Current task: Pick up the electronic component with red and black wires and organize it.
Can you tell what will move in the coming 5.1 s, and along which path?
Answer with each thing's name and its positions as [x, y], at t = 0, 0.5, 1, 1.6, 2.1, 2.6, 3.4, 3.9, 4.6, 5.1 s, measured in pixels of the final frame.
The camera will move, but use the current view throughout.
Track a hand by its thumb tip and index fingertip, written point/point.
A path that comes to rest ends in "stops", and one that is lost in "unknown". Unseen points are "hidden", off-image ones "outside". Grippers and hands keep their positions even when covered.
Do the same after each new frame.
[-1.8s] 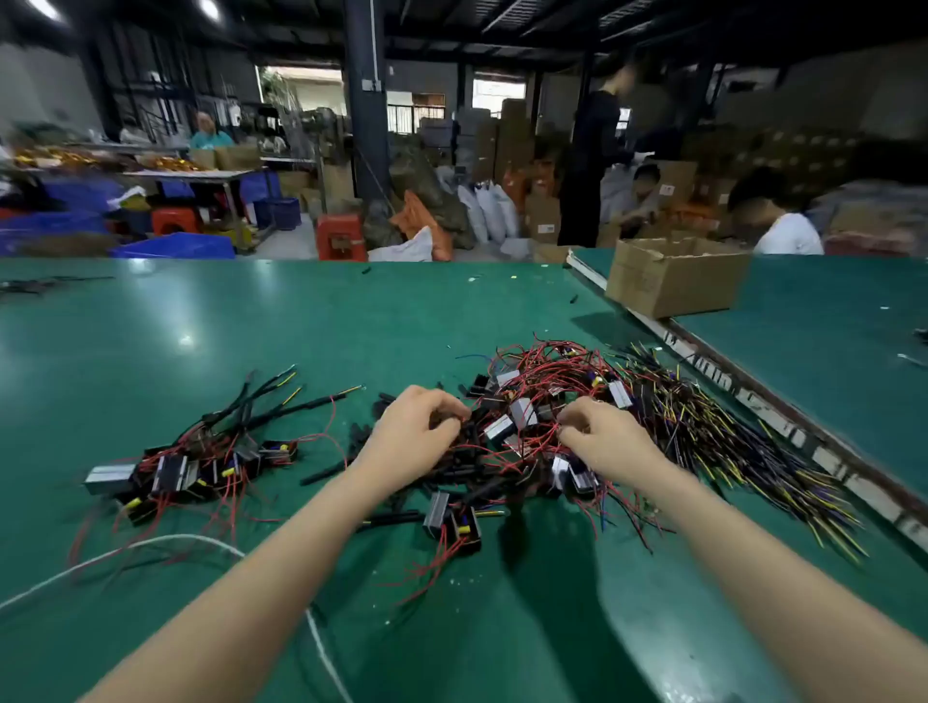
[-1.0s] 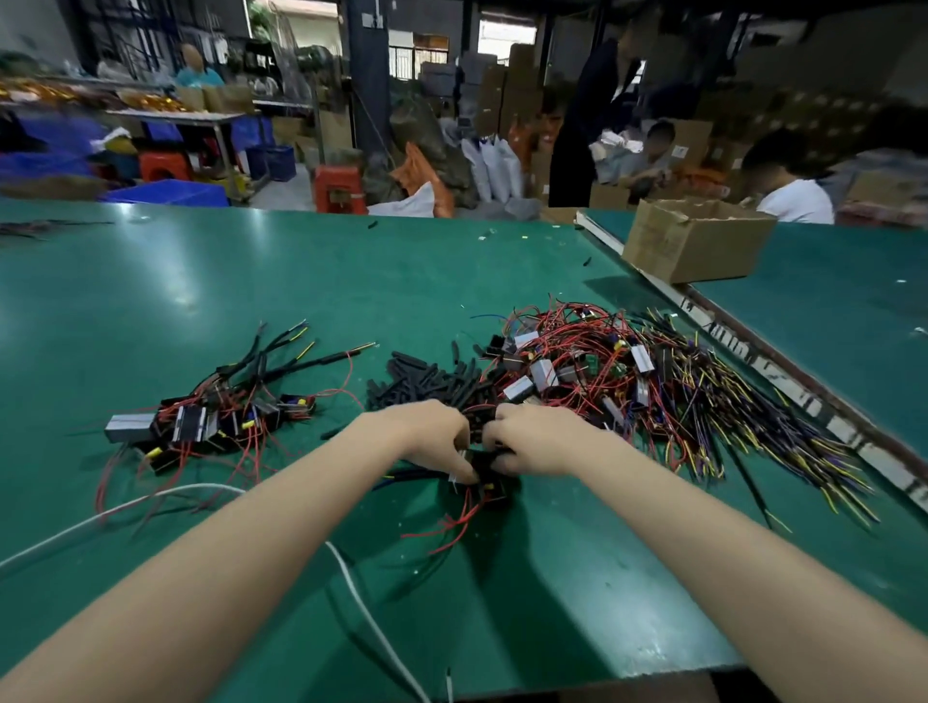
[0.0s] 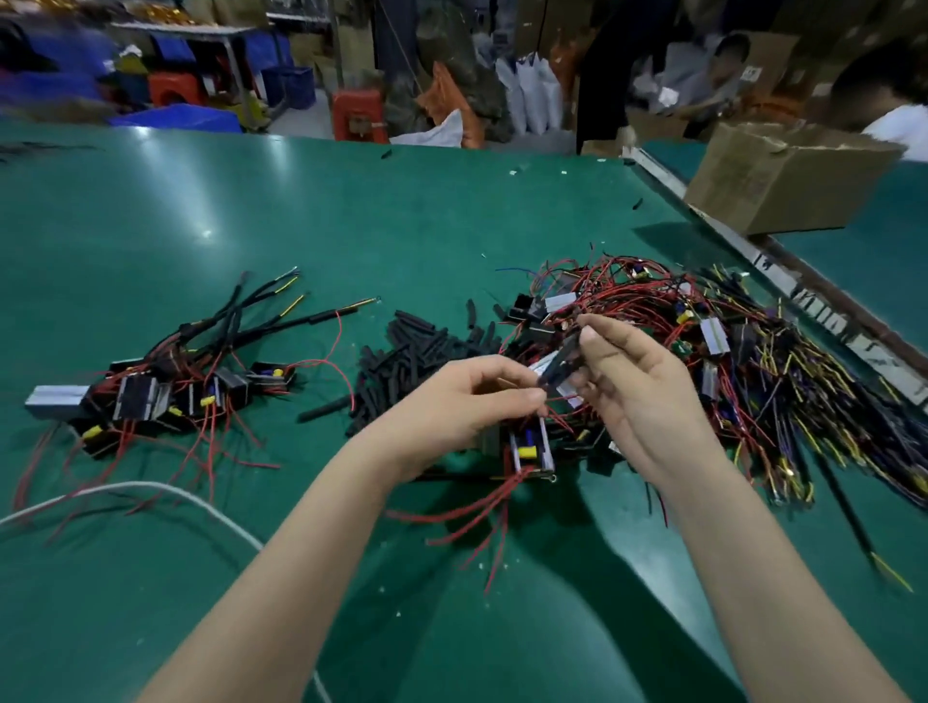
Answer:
electronic component pair with red and black wires: [522, 445] [565, 482] [567, 502] [552, 494] [551, 493] [531, 437] [538, 395] [536, 407] [540, 426] [540, 422]
left hand: [544, 399]/[546, 395] [557, 420]/[561, 424] [551, 408]/[560, 417] [547, 448]/[544, 448] [543, 441]/[546, 443] [503, 382]/[502, 388] [540, 396]/[535, 386] [533, 410]/[523, 392] [538, 391]/[544, 395] [530, 414]/[529, 395]
right hand: [585, 339]/[577, 322] [584, 391]/[578, 373] [565, 401]/[576, 389] [587, 384]/[602, 366] [566, 407]/[579, 382] [557, 399]/[560, 388] [569, 407]/[551, 407] [605, 386]/[559, 387] [555, 407]/[546, 392] [556, 411]/[557, 397]

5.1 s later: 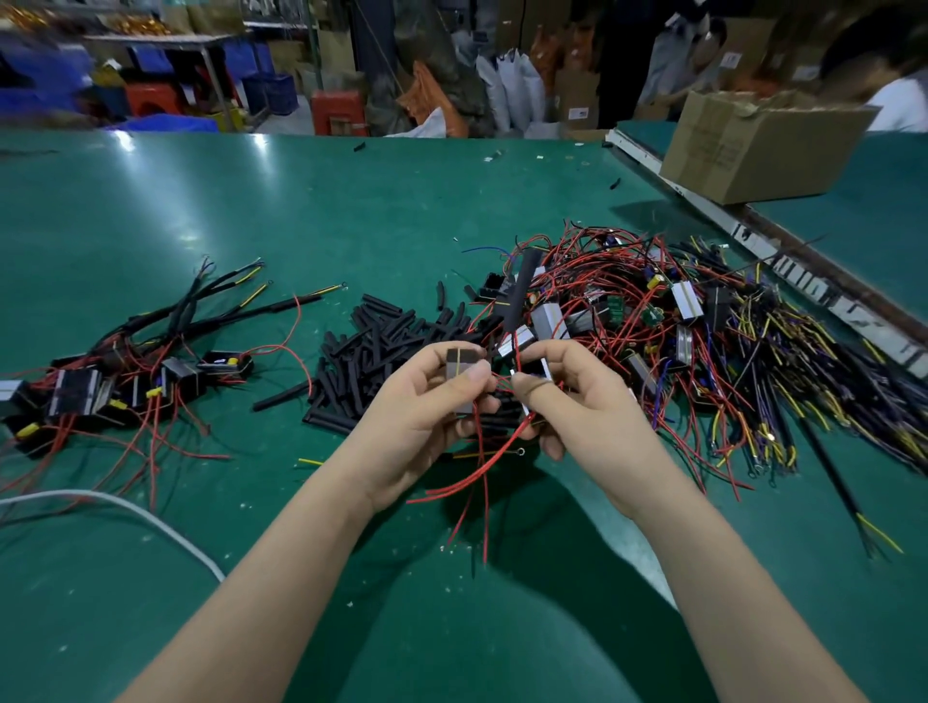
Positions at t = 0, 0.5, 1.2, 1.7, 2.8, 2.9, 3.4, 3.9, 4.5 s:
electronic component pair with red and black wires: [490, 383] [499, 403] [498, 443] [505, 438] [521, 446] [522, 450] [511, 477] [492, 481] [472, 485]
left hand: [483, 377]/[484, 359] [500, 375]/[506, 360] [507, 407]/[504, 410] [510, 397]/[506, 408] [531, 399]/[527, 417] [526, 403]/[527, 421] [528, 382]/[550, 433] [500, 379]/[511, 385] [513, 389]/[520, 384]
right hand: [515, 376]/[514, 361] [485, 411]/[496, 369] [509, 378]/[522, 411] [538, 340]/[536, 348] [563, 327]/[563, 336] [554, 328]/[551, 334] [544, 351]/[539, 353] [513, 367]/[501, 366] [512, 369]/[508, 360]

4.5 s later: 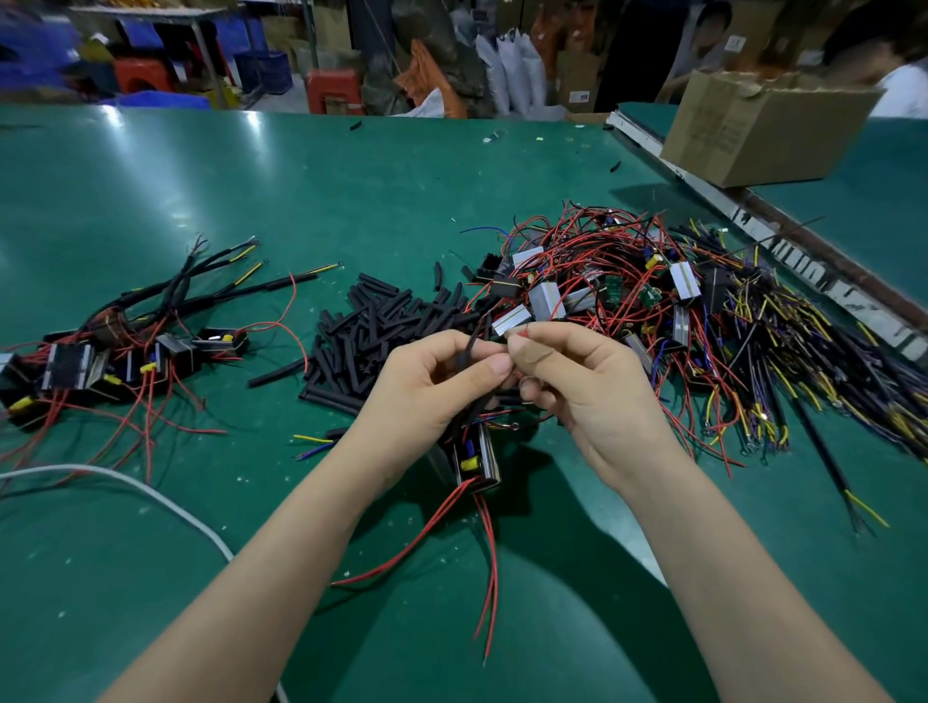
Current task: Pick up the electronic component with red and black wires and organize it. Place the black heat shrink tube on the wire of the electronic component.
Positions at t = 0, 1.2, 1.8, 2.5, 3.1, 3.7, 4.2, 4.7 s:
electronic component pair with red and black wires: [467, 459] [452, 475] [441, 486] [459, 508] [457, 517] [467, 505] stops
left hand: [509, 364]/[517, 360] [495, 359]/[502, 378] [516, 383]/[515, 403] [542, 409]/[537, 434] [541, 424]/[532, 430] [531, 401]/[535, 411] [533, 399]/[540, 410] [532, 398]/[543, 410]
right hand: [509, 344]/[504, 335] [510, 339]/[516, 342] [531, 364]/[533, 365] [534, 383]/[536, 385] [549, 414]/[568, 438] [653, 364]/[647, 371] [841, 387]/[819, 384] [810, 418]/[840, 450]

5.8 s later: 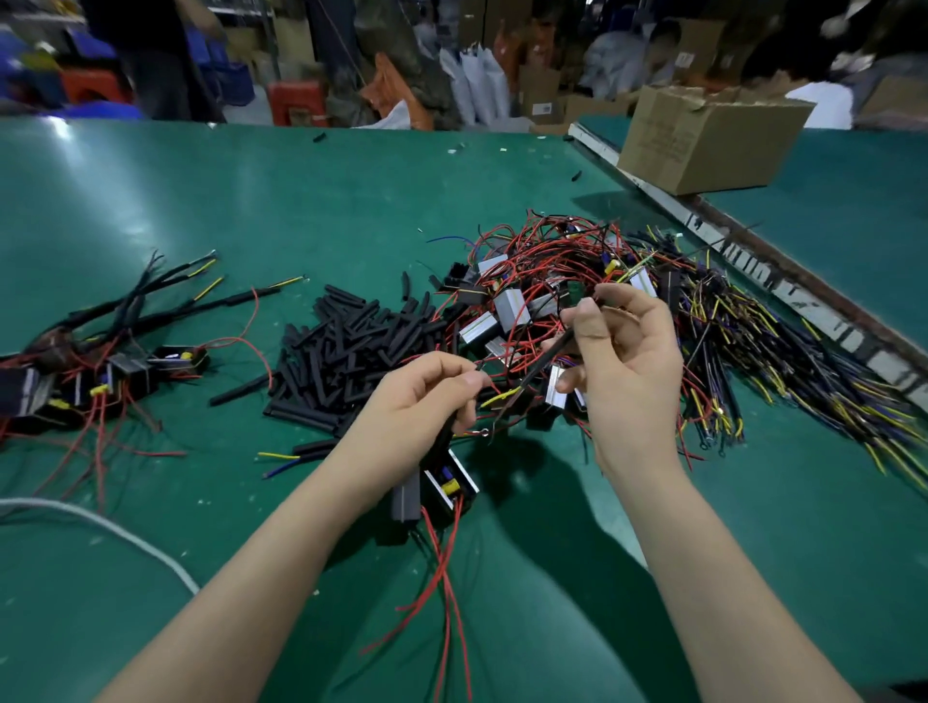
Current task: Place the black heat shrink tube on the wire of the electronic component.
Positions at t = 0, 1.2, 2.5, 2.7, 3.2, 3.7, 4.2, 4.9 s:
electronic component pair with red and black wires: [434, 486] [439, 481] [452, 507] [448, 505] [440, 489] stops
black cable with yellow and blue leads: [552, 352] [585, 314] hidden hidden hidden hidden hidden hidden
black cable with yellow and blue leads: hidden hidden [721, 361] [751, 338] [599, 289] [567, 300] [574, 301] [578, 316]
left hand: [478, 373]/[485, 390] [477, 372]/[498, 388] [507, 412]/[514, 411] [506, 406]/[513, 408] [478, 387]/[495, 389] [495, 392]/[494, 391] [487, 390]/[488, 405] [488, 381]/[489, 395]
right hand: [583, 301]/[599, 291] [557, 328]/[548, 312] [720, 368]/[745, 395] [747, 341]/[751, 349] [563, 316]/[557, 320] [529, 341]/[525, 344] [525, 352]/[516, 360] [536, 349]/[546, 354]

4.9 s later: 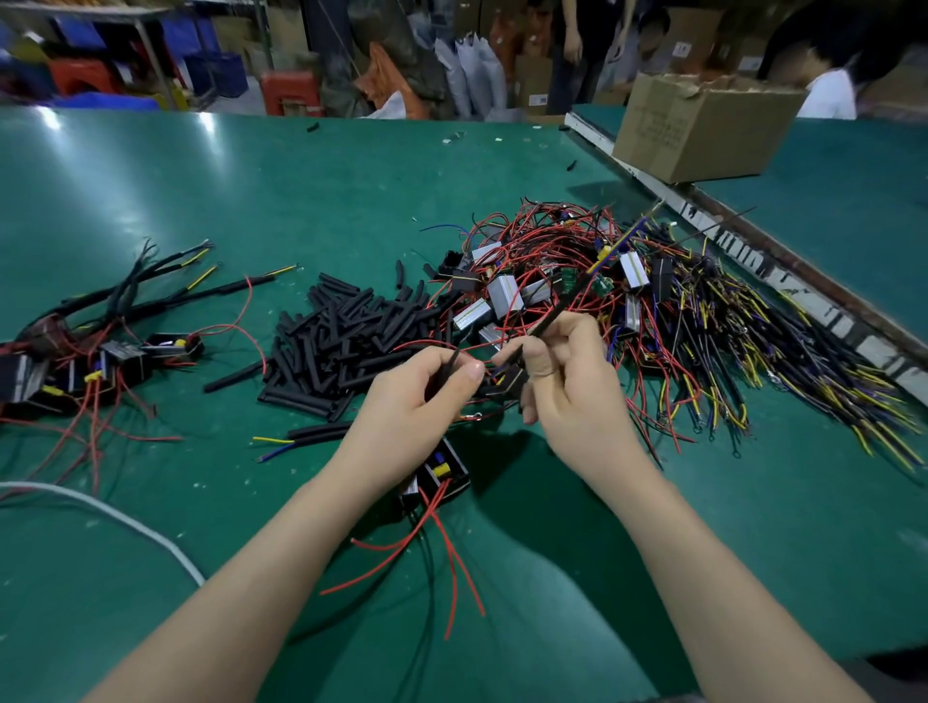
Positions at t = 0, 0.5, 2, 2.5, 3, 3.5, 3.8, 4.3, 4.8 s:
electronic component pair with red and black wires: [434, 474] [433, 488] [426, 484] [428, 489] [419, 491] [421, 492] [415, 491] [404, 494] [410, 506]
black cable with yellow and blue leads: [567, 300] [554, 310] [579, 344] [578, 339] [573, 329] [575, 326] [582, 320] [573, 315] [567, 321]
left hand: [479, 366]/[480, 380] [488, 381]/[474, 413] [481, 372]/[493, 364] [477, 365]/[484, 359] [466, 382]/[474, 384] [476, 384]/[480, 377] [481, 376]/[486, 381] [485, 394]/[478, 391] [484, 387]/[469, 387]
right hand: [526, 334]/[536, 338] [510, 347]/[517, 354] [509, 358]/[527, 356] [501, 365]/[517, 354] [503, 375]/[502, 357] [490, 369]/[504, 358] [495, 373]/[509, 345] [492, 371]/[505, 342] [505, 378]/[504, 340]

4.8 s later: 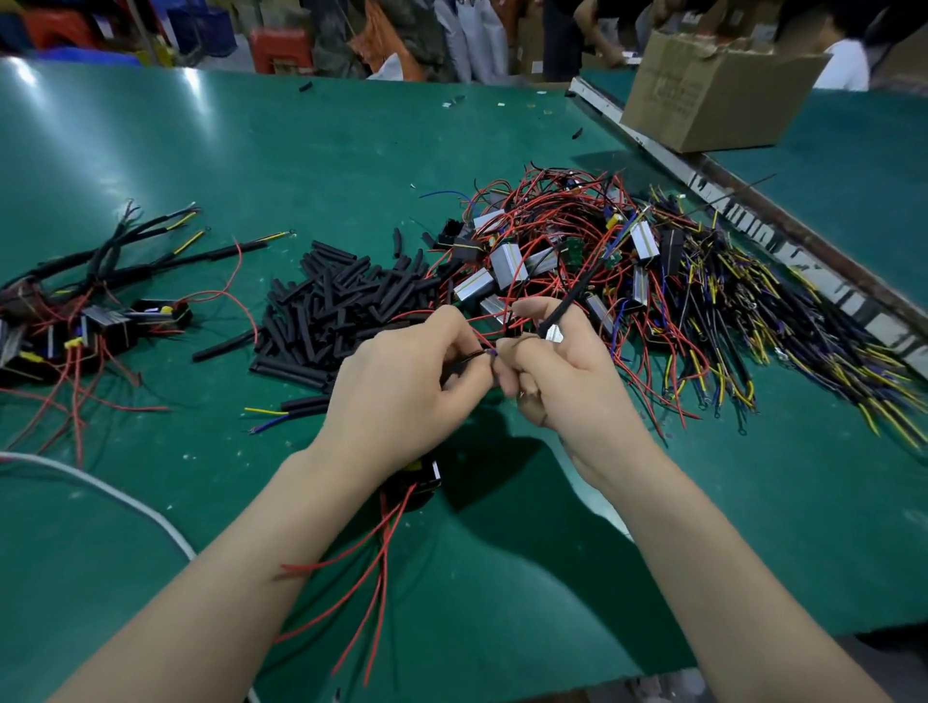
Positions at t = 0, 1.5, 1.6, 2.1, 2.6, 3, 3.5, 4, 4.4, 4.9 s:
electronic component pair with red and black wires: [409, 480] [416, 447] [413, 449] [414, 458] [419, 457] [414, 446] [422, 465] [412, 473] [414, 482] [418, 474]
black cable with yellow and blue leads: [576, 290] [595, 287] [589, 288] [589, 282] [573, 292] [583, 287] [597, 277] [568, 365] [508, 448] [597, 321]
left hand: [487, 359]/[471, 358] [493, 329]/[505, 330] [499, 337]/[506, 337] [501, 340]/[526, 335] [488, 342]/[516, 347] [491, 333]/[508, 349] [491, 339]/[495, 366] [488, 330]/[508, 386] [485, 336]/[496, 370] [481, 338]/[491, 358]
right hand: [508, 349]/[509, 310] [522, 338]/[525, 294] [519, 337]/[522, 291] [528, 310]/[518, 288] [522, 319]/[503, 305] [507, 331]/[524, 281] [495, 345]/[509, 319] [498, 352]/[499, 340] [514, 351]/[497, 334] [500, 339]/[491, 338]

